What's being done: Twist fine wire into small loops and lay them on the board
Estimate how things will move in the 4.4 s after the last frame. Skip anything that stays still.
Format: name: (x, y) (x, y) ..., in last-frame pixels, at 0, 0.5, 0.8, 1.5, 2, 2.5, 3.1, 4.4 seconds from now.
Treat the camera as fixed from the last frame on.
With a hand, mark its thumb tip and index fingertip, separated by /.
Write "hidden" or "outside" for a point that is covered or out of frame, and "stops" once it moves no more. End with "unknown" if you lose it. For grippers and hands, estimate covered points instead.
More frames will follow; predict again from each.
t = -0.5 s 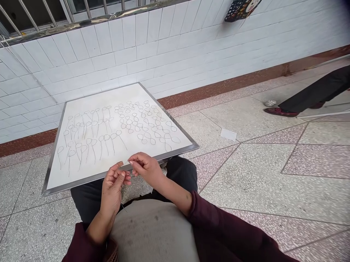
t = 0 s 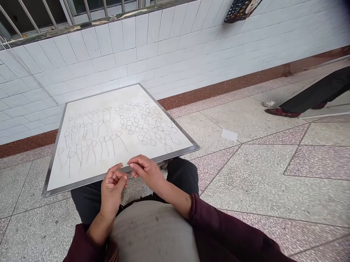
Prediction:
fine wire twisted into loops: (127, 170) (128, 171) (125, 169) (125, 167) (118, 166) (117, 166) (115, 163) (98, 168)
left hand: (126, 174)/(121, 165) (126, 175)/(121, 163) (126, 173)/(119, 162) (125, 171)/(121, 162) (117, 166)/(112, 160) (115, 164)/(111, 159) (112, 163)/(110, 158) (91, 167)/(89, 161)
right hand: (130, 164)/(128, 165) (132, 163)/(130, 165) (132, 165)/(125, 160) (130, 166)/(127, 164) (124, 175)/(126, 173) (123, 173)/(124, 174) (119, 169)/(121, 171) (99, 170)/(102, 173)

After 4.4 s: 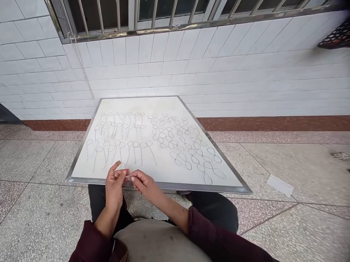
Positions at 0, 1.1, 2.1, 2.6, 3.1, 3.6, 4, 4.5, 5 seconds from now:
fine wire twisted into loops: (129, 174) (126, 180) (141, 186) (151, 184) (150, 181) (154, 184) (142, 178) (90, 166) (89, 155)
left hand: (124, 170)/(119, 163) (124, 173)/(117, 163) (138, 179)/(128, 160) (153, 184)/(143, 165) (153, 186)/(144, 168) (154, 193)/(146, 173) (139, 190)/(134, 176) (91, 166)/(87, 160) (86, 162)/(84, 156)
right hand: (130, 177)/(131, 180) (137, 192)/(136, 198) (153, 186)/(148, 186) (154, 181)/(152, 184) (152, 182)/(150, 184) (155, 176)/(155, 180) (144, 164)/(145, 168) (135, 180)/(132, 182) (142, 183)/(139, 185)

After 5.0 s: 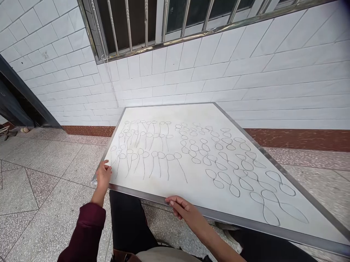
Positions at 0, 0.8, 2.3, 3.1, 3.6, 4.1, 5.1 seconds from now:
fine wire twisted into loops: (113, 161) (114, 158) (113, 158) (120, 156) stops
left hand: (110, 167)/(108, 161) (110, 165)/(109, 160) (109, 170)/(107, 163) (143, 215)/(146, 209) (147, 216)/(151, 213) (149, 221)/(152, 217) (204, 222)/(215, 223)
right hand: (170, 201)/(165, 202) (169, 199)/(165, 202) (171, 202)/(168, 204) (207, 240)/(203, 241) (206, 236)/(203, 237) (208, 249)/(204, 250) (217, 183)/(214, 184)

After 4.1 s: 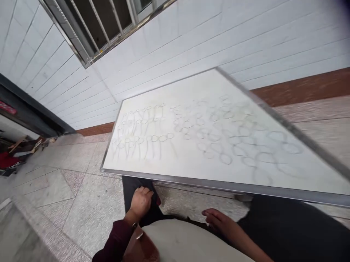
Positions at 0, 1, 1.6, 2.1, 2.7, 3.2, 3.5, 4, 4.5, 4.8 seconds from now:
fine wire twisted into loops: (205, 151) (207, 155) (185, 171) (180, 177) (182, 177) (182, 178) (183, 178) (169, 172) (175, 175) (176, 176)
left hand: (150, 197)/(153, 194) (178, 187)/(187, 187) (177, 167)/(177, 158) (178, 176)/(175, 163) (179, 175)/(175, 163) (179, 176)/(175, 163) (180, 178)/(172, 161) (164, 165)/(156, 153) (173, 168)/(166, 156) (175, 167)/(168, 154)
right hand: (203, 214)/(202, 216) (206, 155)/(204, 156) (190, 169)/(192, 173) (182, 180)/(181, 179) (185, 183)/(185, 182) (184, 183)/(184, 182) (183, 181)/(186, 183) (199, 178)/(198, 184) (180, 184)/(176, 184) (181, 185)/(177, 188)

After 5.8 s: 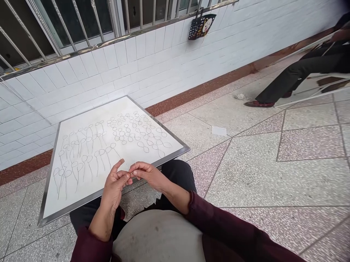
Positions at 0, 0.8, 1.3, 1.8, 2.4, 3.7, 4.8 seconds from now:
fine wire twisted into loops: (131, 172) (131, 173) (132, 175) (135, 178) (133, 180) stops
left hand: (130, 172)/(124, 160) (128, 170)/(126, 161) (131, 173)/(128, 160) (136, 182)/(133, 168) (133, 181)/(129, 168) (135, 182)/(132, 172) (123, 198)/(119, 188)
right hand: (132, 172)/(130, 171) (132, 171)/(133, 172) (133, 174)/(135, 174) (137, 177)/(139, 177) (135, 176)/(134, 177) (132, 181)/(134, 183) (143, 168)/(143, 168)

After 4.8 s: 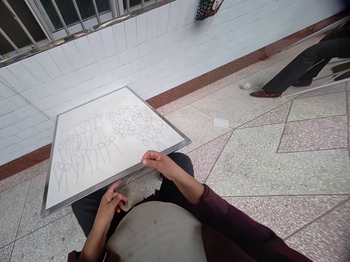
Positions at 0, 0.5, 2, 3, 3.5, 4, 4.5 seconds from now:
fine wire twisted into loops: (133, 174) (131, 172) (123, 169) (120, 169) (119, 169) (120, 169) (112, 172)
left hand: (122, 191)/(119, 181) (132, 172)/(129, 160) (120, 168)/(114, 157) (117, 168)/(108, 159) (117, 167)/(109, 159) (118, 168)/(109, 160) (109, 166)/(99, 159)
right hand: (142, 161)/(143, 162) (131, 171)/(135, 165) (125, 174)/(123, 177) (126, 176)/(121, 175) (124, 174)/(123, 174) (126, 174)/(124, 177) (123, 176)/(124, 184)

